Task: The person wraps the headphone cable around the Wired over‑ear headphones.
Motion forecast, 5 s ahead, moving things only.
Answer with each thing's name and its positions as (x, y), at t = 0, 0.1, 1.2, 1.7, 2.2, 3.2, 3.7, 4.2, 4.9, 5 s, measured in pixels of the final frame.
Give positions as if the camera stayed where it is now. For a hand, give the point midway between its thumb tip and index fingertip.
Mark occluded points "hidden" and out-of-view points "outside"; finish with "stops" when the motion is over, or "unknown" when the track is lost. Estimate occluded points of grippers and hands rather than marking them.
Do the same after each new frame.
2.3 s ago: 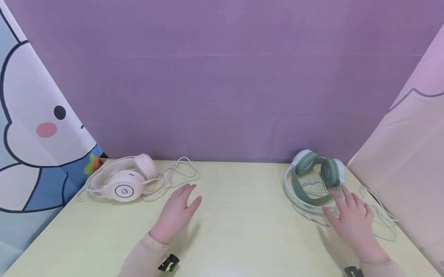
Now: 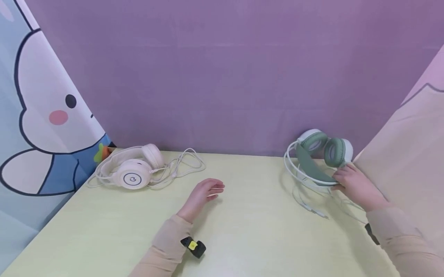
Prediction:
green and white wired headphones: (319, 158) (319, 155) (275, 185) (271, 187) (267, 192) (254, 196) (251, 205) (243, 203) (236, 196) (233, 190)
left hand: (218, 183) (220, 182) (244, 182) (234, 183) (226, 176) (204, 170) (206, 170) (199, 167) (191, 163) (188, 162)
right hand: (331, 190) (328, 188) (269, 223) (261, 226) (265, 221) (300, 188) (294, 188) (291, 190) (302, 186) (307, 183)

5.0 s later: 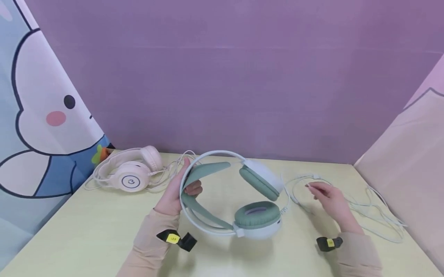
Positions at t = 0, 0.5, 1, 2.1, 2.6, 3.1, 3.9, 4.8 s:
green and white wired headphones: (234, 194) (234, 196) (240, 202) (249, 212) (248, 205) (237, 171) (225, 166) (233, 176)
left hand: (188, 165) (196, 166) (202, 171) (197, 174) (189, 170) (176, 168) (176, 163) (195, 168)
right hand: (308, 187) (302, 182) (260, 183) (253, 169) (261, 162) unknown

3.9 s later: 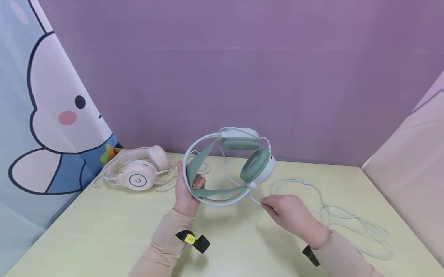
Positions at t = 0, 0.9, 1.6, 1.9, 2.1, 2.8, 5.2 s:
green and white wired headphones: (230, 166) (239, 176) (243, 179) (244, 182) (249, 185) (262, 205) (242, 175)
left hand: (182, 163) (201, 168) (207, 169) (211, 171) (215, 174) (226, 186) (191, 170)
right hand: (262, 207) (284, 198) (297, 188) (298, 177) (292, 174) (279, 170) (265, 203)

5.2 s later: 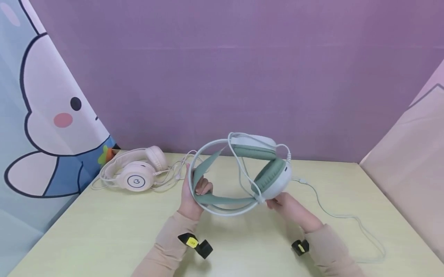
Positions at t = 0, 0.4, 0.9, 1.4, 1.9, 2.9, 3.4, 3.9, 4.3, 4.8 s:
green and white wired headphones: (241, 174) (233, 168) (226, 163) (223, 163) (228, 168) (233, 173) (238, 177) (240, 175) (239, 180) (244, 184)
left hand: (189, 170) (184, 171) (178, 171) (178, 171) (182, 170) (191, 167) (198, 171) (198, 171) (204, 172) (210, 173)
right hand: (264, 201) (265, 202) (272, 204) (265, 209) (273, 206) (307, 187) (306, 191) (302, 175) (306, 192) (302, 171)

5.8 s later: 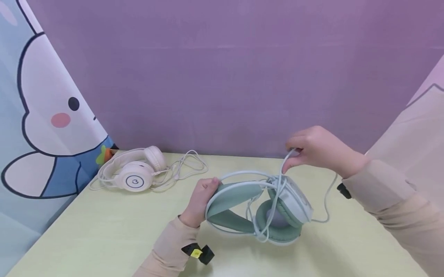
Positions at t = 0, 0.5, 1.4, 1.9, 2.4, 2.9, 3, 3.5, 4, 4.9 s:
green and white wired headphones: (259, 207) (258, 210) (252, 191) (245, 181) (239, 175) (227, 167) (227, 167) (224, 164) (225, 167) (234, 173)
left hand: (219, 188) (203, 181) (191, 174) (186, 172) (182, 170) (177, 164) (176, 164) (175, 163) (178, 163) (190, 164)
right hand: (288, 165) (278, 163) (271, 176) (258, 187) (259, 204) (249, 208) (251, 209) (263, 223) (261, 217) (258, 199)

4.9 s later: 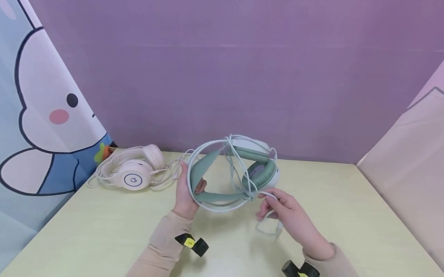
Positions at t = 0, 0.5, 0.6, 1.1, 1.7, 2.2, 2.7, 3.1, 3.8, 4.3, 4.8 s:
green and white wired headphones: (234, 173) (238, 180) (240, 181) (246, 189) (247, 189) (247, 188) (248, 192) (251, 197) (261, 209) (264, 214) (264, 215)
left hand: (189, 163) (196, 171) (197, 172) (204, 175) (204, 176) (204, 176) (207, 177) (213, 180) (213, 186) stops
right hand: (258, 200) (258, 211) (262, 213) (278, 193) (289, 184) (292, 175) (292, 176) (288, 179) (288, 173) (280, 173) (278, 175)

